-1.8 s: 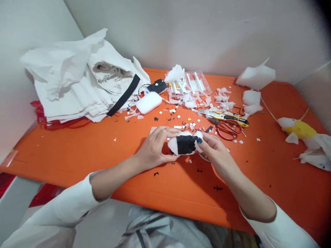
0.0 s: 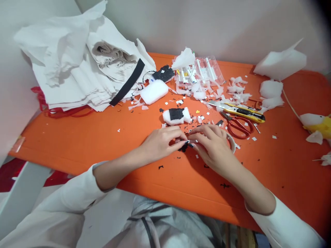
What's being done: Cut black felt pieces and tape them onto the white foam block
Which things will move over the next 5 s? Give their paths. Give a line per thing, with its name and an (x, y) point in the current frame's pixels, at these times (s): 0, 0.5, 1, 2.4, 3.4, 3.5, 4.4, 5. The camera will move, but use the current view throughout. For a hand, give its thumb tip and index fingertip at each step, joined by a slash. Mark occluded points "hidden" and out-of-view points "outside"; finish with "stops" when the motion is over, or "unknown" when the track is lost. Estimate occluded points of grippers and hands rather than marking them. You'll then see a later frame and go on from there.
left hand: (184, 142)/(185, 143) (172, 127)/(174, 131) (174, 130)/(176, 132) (184, 145)/(186, 147) (183, 145)/(182, 149) (181, 142)/(180, 145) (185, 146)/(185, 149) (186, 143)/(185, 146)
right hand: (193, 143)/(188, 142) (193, 141)/(194, 145) (190, 140)/(191, 143) (194, 144)/(193, 148) (191, 145)/(189, 148) (192, 142)/(186, 142) (192, 143)/(190, 145) (238, 130)/(242, 128)

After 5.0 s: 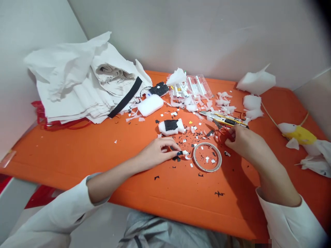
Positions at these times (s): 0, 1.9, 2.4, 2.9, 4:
red-handled scissors: (223, 134) (193, 165) (192, 163) (193, 164) (196, 164)
right hand: (228, 139)/(231, 137) (191, 166)/(187, 171) (189, 163)/(191, 172) (188, 168)/(183, 166) (194, 164)/(187, 178)

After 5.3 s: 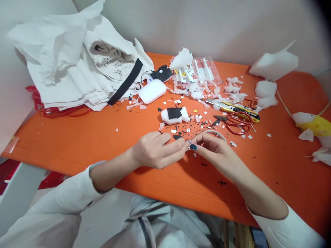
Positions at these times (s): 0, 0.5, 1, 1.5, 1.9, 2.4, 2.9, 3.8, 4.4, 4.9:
left hand: (182, 149)/(184, 147) (184, 148)/(186, 149) (187, 148)/(183, 154) (183, 145)/(180, 150) (185, 147)/(181, 153) (187, 148)/(181, 153) (186, 148)/(183, 153) (184, 147)/(185, 150) (184, 147)/(184, 150) (183, 144)/(181, 148)
right hand: (191, 147)/(190, 149) (193, 148)/(193, 152) (199, 144)/(195, 145) (193, 147)/(186, 143) (190, 146)/(187, 147) (191, 146)/(187, 148) (190, 145)/(190, 146) (190, 146)/(190, 148) (192, 147)/(189, 148) (194, 146)/(188, 143)

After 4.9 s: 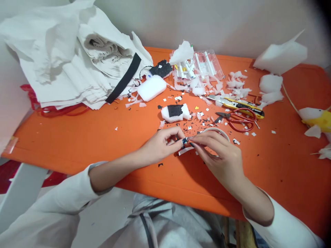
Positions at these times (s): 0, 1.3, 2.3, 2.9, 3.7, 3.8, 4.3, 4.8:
right hand: (195, 145)/(190, 142) (193, 145)/(189, 149) (195, 146)/(190, 148) (196, 145)/(193, 146) (195, 145)/(193, 146) (195, 146)/(193, 146) (199, 142)/(197, 142) (239, 119)/(234, 108)

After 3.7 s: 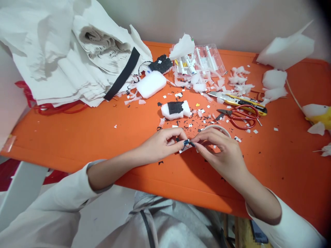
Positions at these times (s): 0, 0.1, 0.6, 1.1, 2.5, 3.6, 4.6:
white foam block with black felt: (176, 110) (176, 110) (176, 110) (176, 110) (176, 110) (189, 121) (194, 127)
small black felt piece: (189, 141) (189, 141) (188, 143) (187, 140) (189, 139) (207, 126) (206, 124)
left hand: (185, 144)/(183, 149) (186, 144)/(183, 149) (184, 145)/(184, 149) (185, 143)/(182, 146) (187, 139)/(187, 142) (179, 129)/(182, 111) (184, 132)/(189, 120)
right hand: (196, 143)/(193, 143) (196, 143)/(193, 144) (200, 139)/(198, 140) (241, 116)/(236, 104) (195, 139)/(193, 141) (210, 126)/(208, 128) (210, 126)/(208, 130)

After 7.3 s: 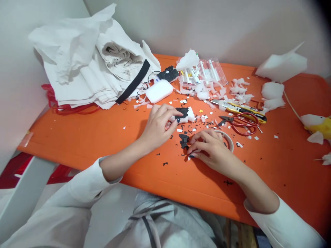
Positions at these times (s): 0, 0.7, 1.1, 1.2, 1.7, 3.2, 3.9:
left hand: (176, 120)/(182, 116) (191, 152)/(192, 144) (192, 163)/(191, 148) (193, 156)/(192, 148) (190, 137)/(187, 140) (193, 142)/(190, 145) (193, 143)/(189, 145)
right hand: (191, 153)/(187, 153) (201, 143)/(198, 145) (197, 147)/(196, 149) (197, 146)/(196, 147) (199, 145)/(203, 141) (195, 149)/(199, 146) (216, 131)/(217, 135)

